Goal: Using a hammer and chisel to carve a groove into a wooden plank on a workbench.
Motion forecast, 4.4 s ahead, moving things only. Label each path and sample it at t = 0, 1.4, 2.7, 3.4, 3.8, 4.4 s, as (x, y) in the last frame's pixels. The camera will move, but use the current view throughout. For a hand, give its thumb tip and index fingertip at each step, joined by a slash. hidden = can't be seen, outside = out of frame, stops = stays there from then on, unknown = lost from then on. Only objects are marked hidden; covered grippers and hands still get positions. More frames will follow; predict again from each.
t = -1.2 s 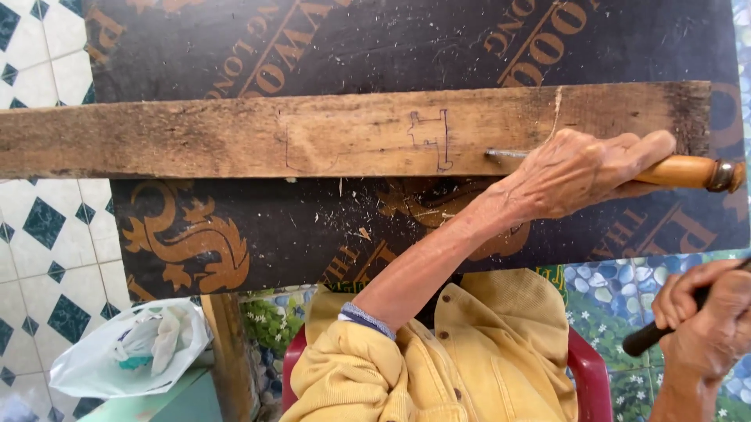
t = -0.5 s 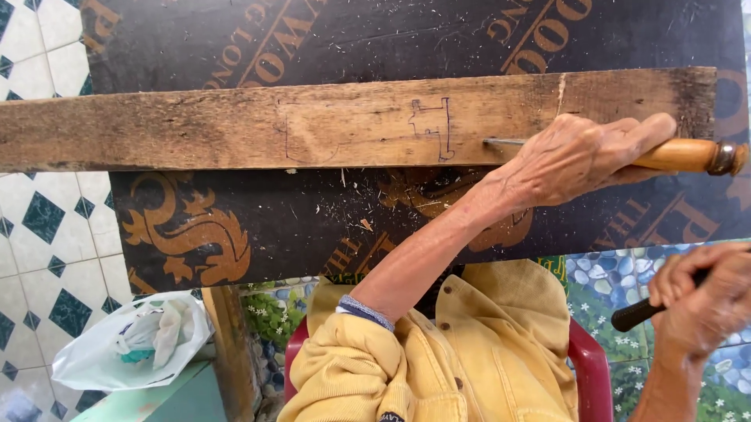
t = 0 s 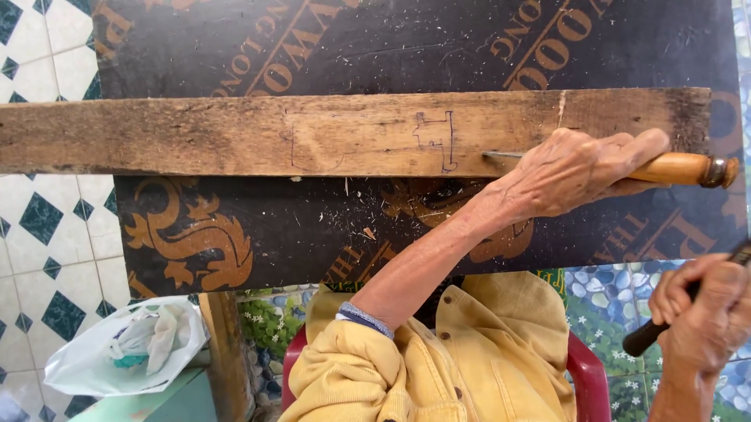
chisel with orange wooden handle: (616, 164) (597, 168) (648, 218) (651, 211) (653, 215) (667, 190)
claw hammer with black handle: (704, 286) (681, 256) (699, 317) (706, 312) (715, 312) (742, 337)
left hand: (636, 168)/(639, 159) (628, 173)/(624, 158) (674, 203)/(680, 215) (672, 197)/(683, 207) (673, 200)/(684, 209) (688, 166)/(692, 184)
right hand: (720, 261)/(686, 279) (673, 261)/(644, 281) (692, 318)/(660, 325) (696, 317)/(664, 325) (705, 319)/(673, 320) outside/(732, 321)

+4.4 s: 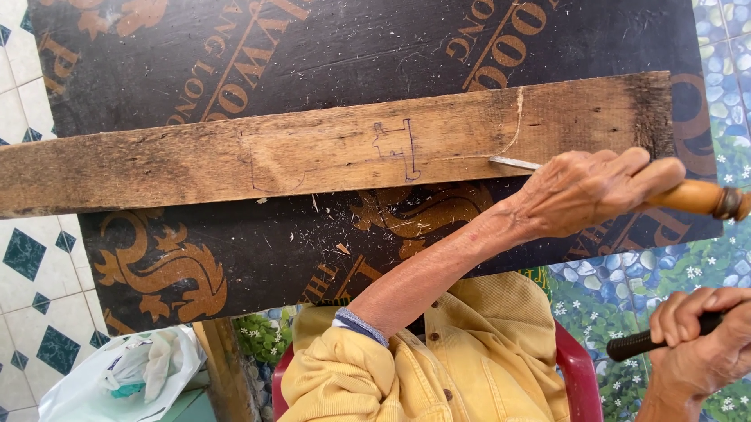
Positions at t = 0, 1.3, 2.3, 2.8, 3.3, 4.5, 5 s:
chisel with orange wooden handle: (624, 184) (617, 170) (607, 162) (596, 161) (597, 158) (590, 155) (584, 154)
claw hammer with black handle: (711, 325) (694, 292) (705, 257) (685, 252) (698, 272) (690, 281) (684, 242)
left hand: (643, 158)/(647, 176) (646, 172)/(640, 164) (636, 168)/(636, 153) (631, 168)/(626, 152) (628, 165)/(624, 149) (619, 162)/(623, 145) (616, 161)/(617, 143)
right hand: (743, 298)/(702, 308) (703, 267)/(676, 288) (695, 254)/(666, 277) (690, 251)/(655, 272) (697, 252)/(661, 274) (712, 252)/(671, 270) (674, 243)/(649, 267)

